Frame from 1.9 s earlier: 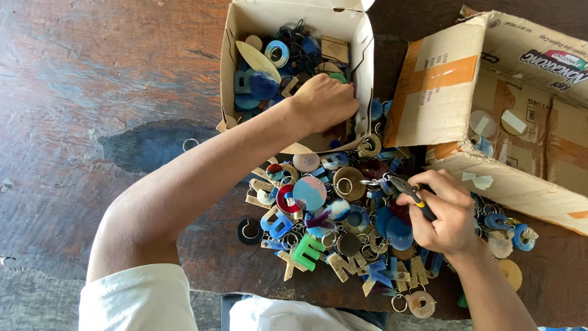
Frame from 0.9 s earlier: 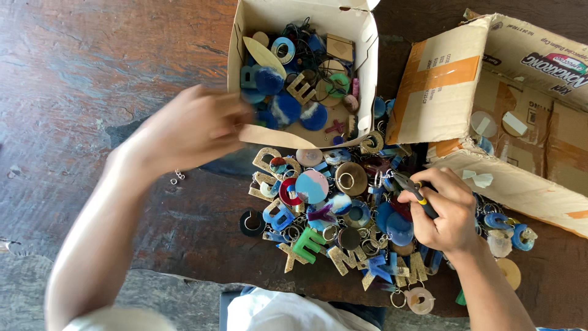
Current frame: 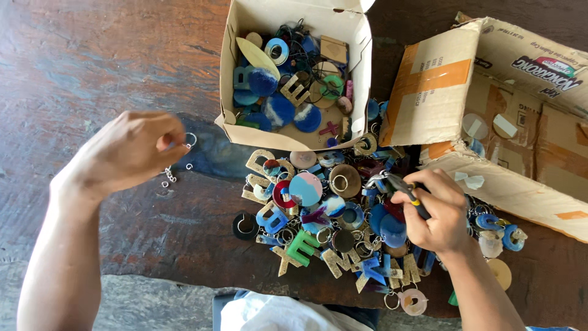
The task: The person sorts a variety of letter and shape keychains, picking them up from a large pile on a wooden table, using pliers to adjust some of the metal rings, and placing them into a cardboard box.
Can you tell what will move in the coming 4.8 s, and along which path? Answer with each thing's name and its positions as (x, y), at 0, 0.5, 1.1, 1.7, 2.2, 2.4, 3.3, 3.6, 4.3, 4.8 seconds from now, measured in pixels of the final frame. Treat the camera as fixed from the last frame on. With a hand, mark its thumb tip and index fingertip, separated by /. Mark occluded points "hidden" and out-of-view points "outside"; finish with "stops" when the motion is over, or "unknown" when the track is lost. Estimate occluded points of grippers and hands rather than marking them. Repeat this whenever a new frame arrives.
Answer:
pliers with black and yellow handles: (410, 195) (407, 194) (407, 192) (407, 191) (408, 191) (407, 191) (407, 193) (399, 192) stops
silver key ring with chain: (375, 180) (368, 179) (371, 178) (369, 175) (369, 176) (367, 178) (367, 179) (359, 177) (358, 182) (346, 182)
bunch of silver key rings: hidden hidden hidden hidden hidden hidden (320, 74) (303, 77) stops
left hand: (185, 145)/(178, 151) (332, 112)/(350, 52) (284, 82)/(303, 83) (304, 77)/(302, 83) (329, 78)/(310, 71) (321, 73)/(316, 68) (318, 61)/(316, 70) (289, 62)/(312, 65) (309, 77)/(321, 69) (293, 70)/(302, 71)

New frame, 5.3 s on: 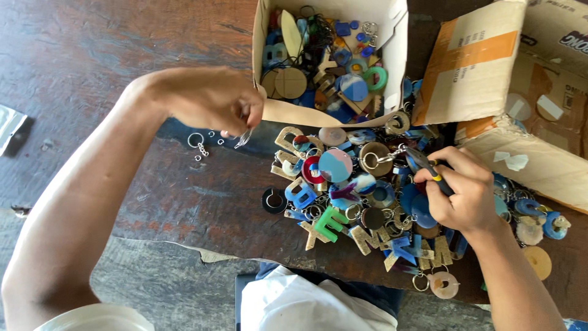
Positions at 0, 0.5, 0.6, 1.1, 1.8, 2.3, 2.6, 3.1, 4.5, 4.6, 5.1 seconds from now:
bunch of silver key rings: (243, 138) (222, 148) stops
silver key ring with chain: hidden hidden hidden hidden hidden (308, 99) (225, 137) (219, 129) stops
blue and white ring pendant: hidden hidden hidden hidden hidden hidden hidden hidden (358, 5) (373, 35) (377, 75)
cream surfboard-shaped pendant: (291, 34) (291, 34) (291, 34) (291, 34) (291, 34) (291, 34) (291, 34) (291, 34) (322, 67) (319, 64) (312, 68)
left hand: (241, 131)/(245, 134) (245, 111)/(241, 121) (271, 84)/(253, 102) (364, 33)/(377, 21) (372, 44)/(374, 24) (300, 92)/(296, 95) (222, 138)/(219, 144) (234, 79)/(231, 85) (356, 26)/(367, 5) (354, 27)/(374, 5) (274, 59)/(280, 48)

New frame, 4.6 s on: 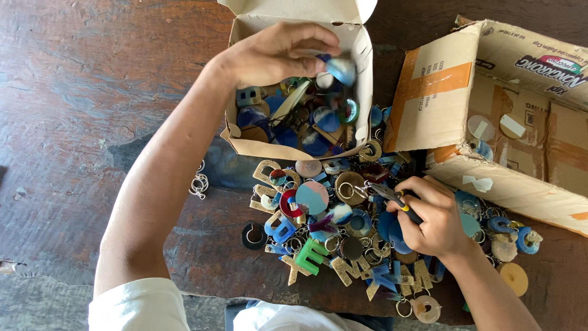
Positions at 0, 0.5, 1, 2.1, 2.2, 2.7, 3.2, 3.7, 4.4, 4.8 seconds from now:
blue and white ring pendant: (340, 70) (347, 105) stops
cream surfboard-shaped pendant: (290, 101) (249, 58) stops
left hand: (318, 68)/(336, 48) (248, 95)/(253, 85) (275, 66)/(279, 44) (262, 54)/(278, 48) (256, 69)/(280, 55) (264, 71)/(275, 61) (299, 99)/(291, 81) (277, 67)/(282, 47) (278, 83)/(282, 89) (296, 64)/(301, 67)

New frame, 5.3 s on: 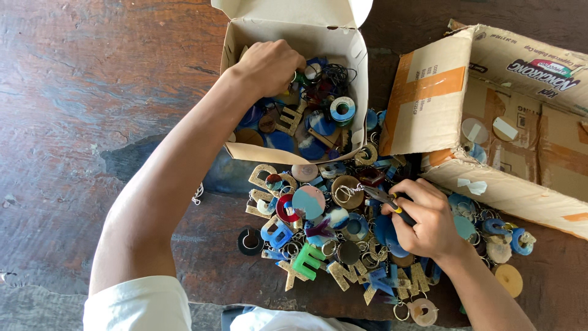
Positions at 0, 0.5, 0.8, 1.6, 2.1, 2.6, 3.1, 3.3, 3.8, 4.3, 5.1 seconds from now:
silver key ring with chain: (293, 78) (295, 77) (297, 76) (206, 178) (206, 211) stops
silver key ring with chain: hidden hidden hidden hidden hidden hidden (333, 36) (330, 52) (324, 84) (324, 68) (315, 72)
left hand: (279, 72)/(305, 67) (284, 70)/(293, 71) (295, 70)/(301, 71) (201, 172)/(206, 166) (286, 86)/(288, 97) (311, 79)/(319, 70) (322, 35)/(329, 50) (310, 76)/(310, 82) (319, 77)/(325, 76) (321, 64)/(315, 64) (328, 56)/(333, 67)

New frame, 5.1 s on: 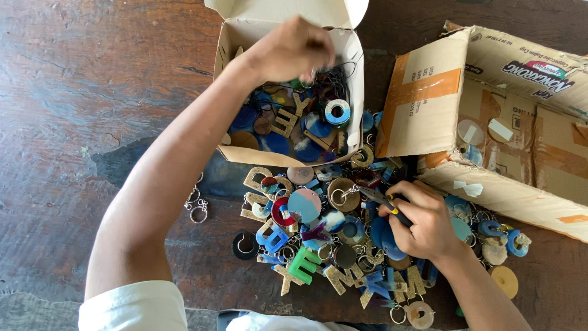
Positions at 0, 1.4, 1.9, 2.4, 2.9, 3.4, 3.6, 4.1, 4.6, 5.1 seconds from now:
silver key ring with chain: (311, 74) (286, 89) hidden hidden hidden hidden hidden hidden hidden hidden
left hand: (324, 57)/(329, 68) (283, 79)/(276, 86) (214, 153)/(224, 146) (296, 87)/(303, 88) (299, 79)/(296, 69) (271, 83)/(259, 88) (201, 163)/(197, 169) (284, 101)/(268, 114) (307, 91)/(302, 90) (207, 183)/(199, 191)

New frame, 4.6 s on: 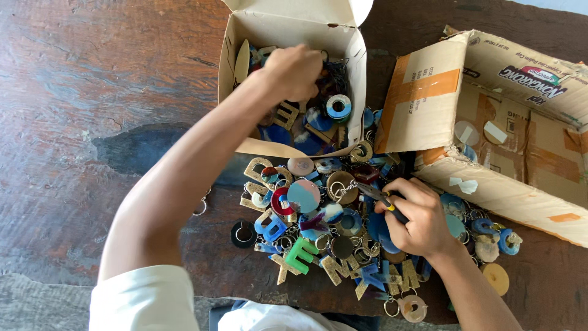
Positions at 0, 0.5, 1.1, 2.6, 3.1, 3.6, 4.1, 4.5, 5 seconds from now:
silver key ring with chain: (342, 189) (341, 189) (345, 188) (343, 187) (344, 189) (360, 203) (353, 194) (356, 190) hidden
pale pink rectangular resin tag: hidden hidden hidden hidden (334, 140) (345, 192) (357, 173) (346, 184) (342, 197)
left hand: (308, 87)/(303, 85) (207, 170)/(199, 178) (280, 173)/(279, 169) (315, 124)/(316, 128) (330, 128)/(329, 132) (356, 173)/(362, 157) (367, 183)/(365, 160) (350, 177)/(362, 174) (354, 185)/(356, 185)

